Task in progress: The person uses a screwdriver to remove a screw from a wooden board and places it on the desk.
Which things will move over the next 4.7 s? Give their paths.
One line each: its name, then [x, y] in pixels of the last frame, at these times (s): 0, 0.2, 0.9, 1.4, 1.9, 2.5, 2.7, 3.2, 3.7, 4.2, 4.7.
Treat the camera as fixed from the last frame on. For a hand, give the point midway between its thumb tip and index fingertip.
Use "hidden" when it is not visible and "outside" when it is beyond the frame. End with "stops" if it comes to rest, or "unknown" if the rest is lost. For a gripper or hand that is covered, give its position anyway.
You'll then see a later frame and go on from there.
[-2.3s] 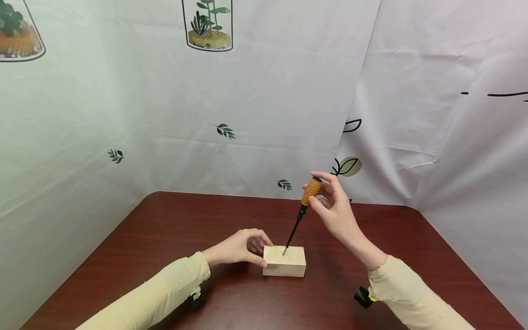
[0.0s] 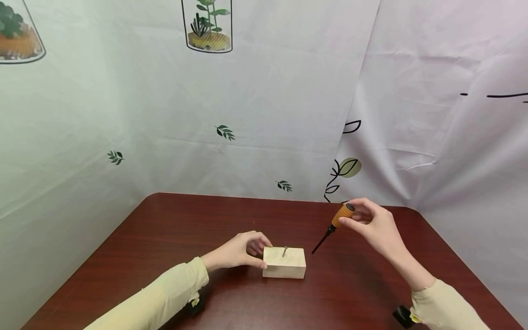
orange-handled screwdriver: [332, 228] [338, 228] [348, 237] [350, 248] [348, 258] [340, 265] stops
left hand: [266, 261] [266, 261] [266, 261] [266, 260] [279, 250] [286, 253] [286, 255] stops
right hand: [342, 214] [349, 219] [360, 234] [360, 251] [358, 266] [346, 276] [346, 276] [344, 277] [343, 279] stops

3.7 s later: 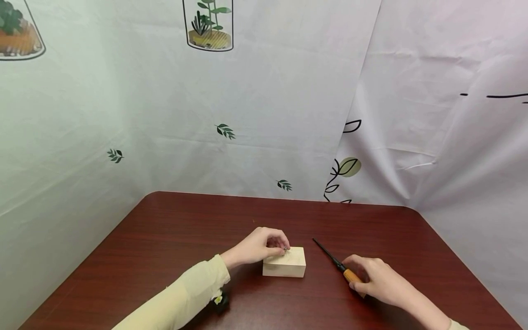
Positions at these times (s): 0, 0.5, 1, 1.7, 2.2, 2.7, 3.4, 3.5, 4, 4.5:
small metal screw: [285, 251] [285, 251] [286, 251] [285, 251] [285, 250] [284, 249] [266, 242] [263, 241] [252, 240] hidden
left hand: [284, 255] [283, 255] [282, 255] [283, 254] [282, 252] [281, 247] [264, 242] [260, 241] [250, 240] [241, 243]

